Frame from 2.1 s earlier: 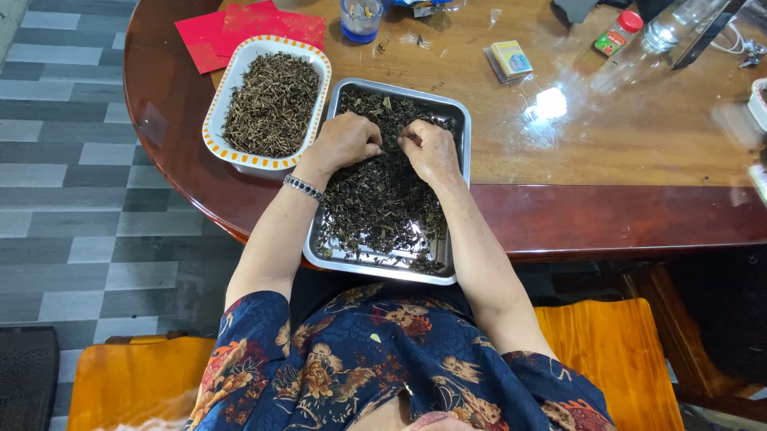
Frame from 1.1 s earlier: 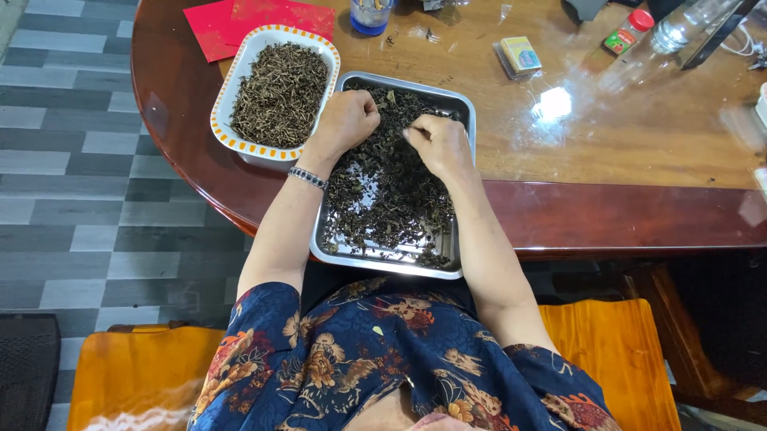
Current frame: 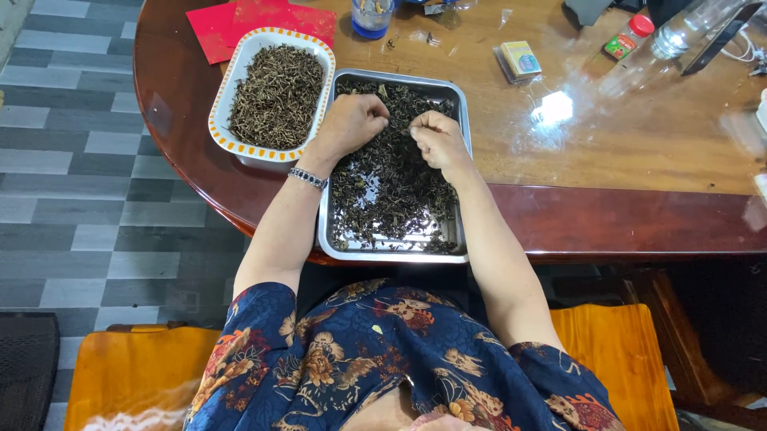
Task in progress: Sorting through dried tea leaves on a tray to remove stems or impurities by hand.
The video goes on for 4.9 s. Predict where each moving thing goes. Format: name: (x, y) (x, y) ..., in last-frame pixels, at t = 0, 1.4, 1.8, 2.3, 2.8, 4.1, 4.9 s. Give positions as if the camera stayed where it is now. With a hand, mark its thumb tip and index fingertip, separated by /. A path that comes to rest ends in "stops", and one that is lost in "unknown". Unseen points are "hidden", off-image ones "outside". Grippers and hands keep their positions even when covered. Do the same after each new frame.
left hand: (386, 120)/(390, 117) (391, 106)/(386, 111) (392, 127)/(399, 124) (401, 141)/(406, 140) (401, 151)/(402, 151) (384, 101)/(391, 110) (390, 98)/(396, 109)
right hand: (412, 131)/(411, 126) (405, 152)/(405, 147) (425, 127)/(430, 128) (423, 122)/(420, 123) (415, 148)/(415, 147) (405, 153)/(400, 146) (420, 103)/(417, 121)

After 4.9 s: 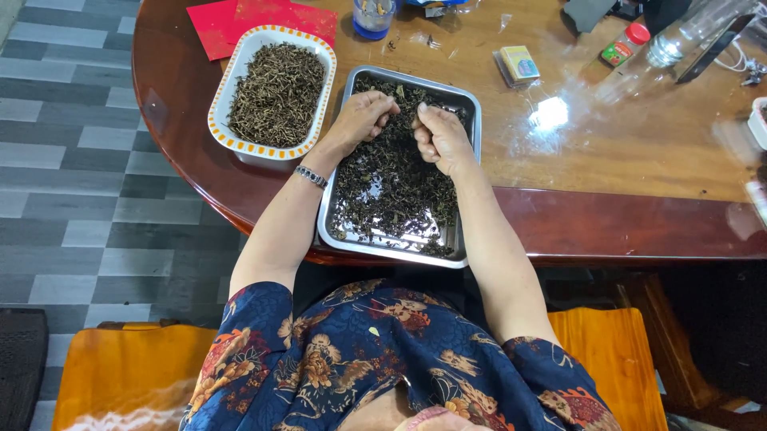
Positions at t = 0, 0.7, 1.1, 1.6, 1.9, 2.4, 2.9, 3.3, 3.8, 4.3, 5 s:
left hand: (389, 98)/(395, 109) (393, 96)/(393, 114) (393, 95)/(393, 111) (395, 94)/(394, 106) (396, 96)/(395, 106) (400, 104)/(401, 106) (380, 136)/(390, 135) (378, 145)/(387, 142) (383, 134)/(384, 134) (386, 131)/(387, 131) (398, 127)/(404, 125)
right hand: (419, 103)/(415, 122) (422, 122)/(427, 117) (419, 118)/(416, 127) (392, 155)/(389, 145) (403, 138)/(401, 133) (396, 151)/(393, 145) (393, 154)/(392, 146) (397, 147)/(396, 141) (403, 142)/(402, 135) (406, 137)/(406, 132) (401, 127)/(402, 138)

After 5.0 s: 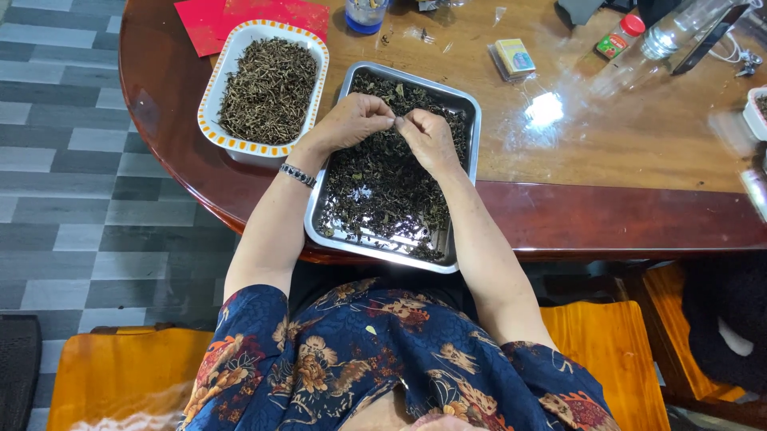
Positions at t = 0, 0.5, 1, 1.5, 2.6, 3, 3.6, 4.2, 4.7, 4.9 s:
left hand: (394, 121)/(400, 119) (388, 109)/(392, 105) (388, 108)/(393, 99) (390, 107)/(393, 99) (394, 121)/(397, 113) (394, 122)/(397, 114) stops
right hand: (397, 121)/(398, 132) (399, 135)/(410, 125) (400, 149)/(399, 145) (387, 137)/(384, 131) (408, 112)/(409, 106) (414, 99)/(416, 107) (407, 115)/(404, 109) (432, 123)/(429, 122) (426, 152)/(422, 151) (417, 146)/(414, 138)

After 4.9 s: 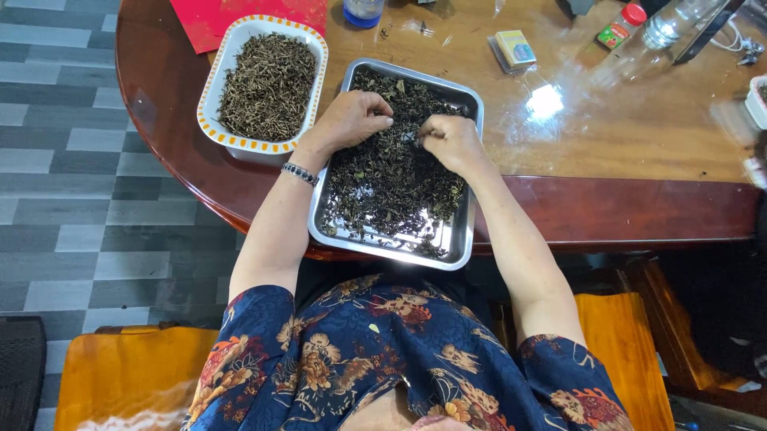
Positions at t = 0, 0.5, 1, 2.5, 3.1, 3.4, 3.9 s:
left hand: (391, 122)/(395, 114) (417, 130)/(420, 120) (398, 93)/(388, 102) (402, 107)/(396, 103) (382, 86)/(372, 90) (381, 83)/(376, 88) (390, 92)/(395, 99)
right hand: (417, 141)/(414, 133) (410, 128)/(412, 123) (412, 128)/(409, 128) (397, 119)/(397, 119) (404, 120)/(405, 125) (383, 143)/(395, 145) (408, 112)/(400, 127)

